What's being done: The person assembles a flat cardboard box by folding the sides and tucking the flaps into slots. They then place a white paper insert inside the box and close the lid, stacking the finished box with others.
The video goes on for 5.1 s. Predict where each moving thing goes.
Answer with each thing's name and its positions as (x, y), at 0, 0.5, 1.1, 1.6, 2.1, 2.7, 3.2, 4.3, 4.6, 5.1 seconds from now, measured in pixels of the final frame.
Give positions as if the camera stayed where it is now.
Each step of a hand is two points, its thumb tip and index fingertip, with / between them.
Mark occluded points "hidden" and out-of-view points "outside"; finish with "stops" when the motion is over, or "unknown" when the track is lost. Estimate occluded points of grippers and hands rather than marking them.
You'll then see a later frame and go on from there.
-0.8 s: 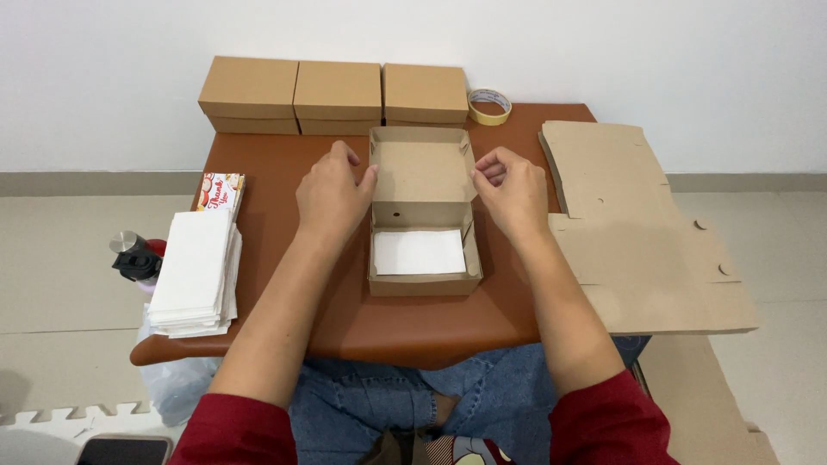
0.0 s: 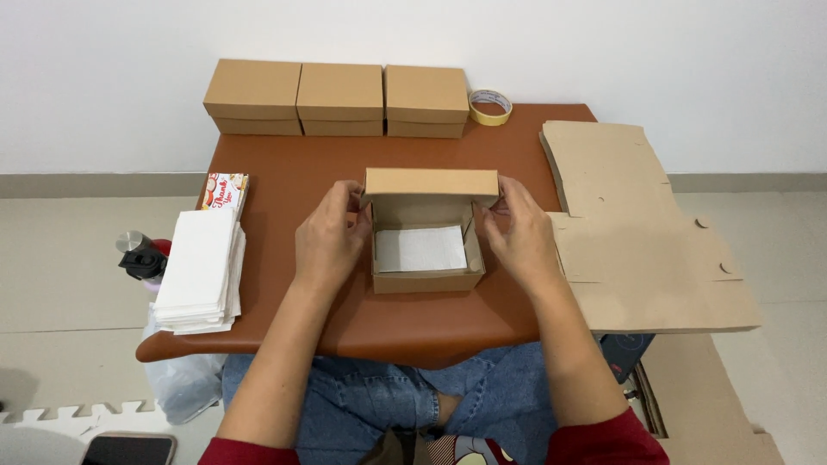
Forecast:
brown cardboard box with hinged lid: (428, 236) (430, 238) (427, 239) (427, 240) (426, 237) (381, 187) (231, 51) (254, 55) stops
left hand: (362, 219)/(360, 193) (368, 224)/(374, 199) (356, 273)/(365, 231) (379, 283)/(383, 256) (384, 280)/(385, 261) (334, 234)/(322, 197) (190, 82)/(176, 50) (224, 119)/(221, 103) (416, 377)/(407, 390) (420, 352)/(417, 321)
right hand: (488, 213)/(490, 177) (485, 222)/(468, 191) (503, 262)/(482, 221) (481, 272)/(472, 244) (473, 281)/(474, 253) (436, 231)/(430, 203) (292, 91)/(283, 69) (358, 206)/(358, 176) (411, 313)/(409, 295) (408, 326)/(403, 300)

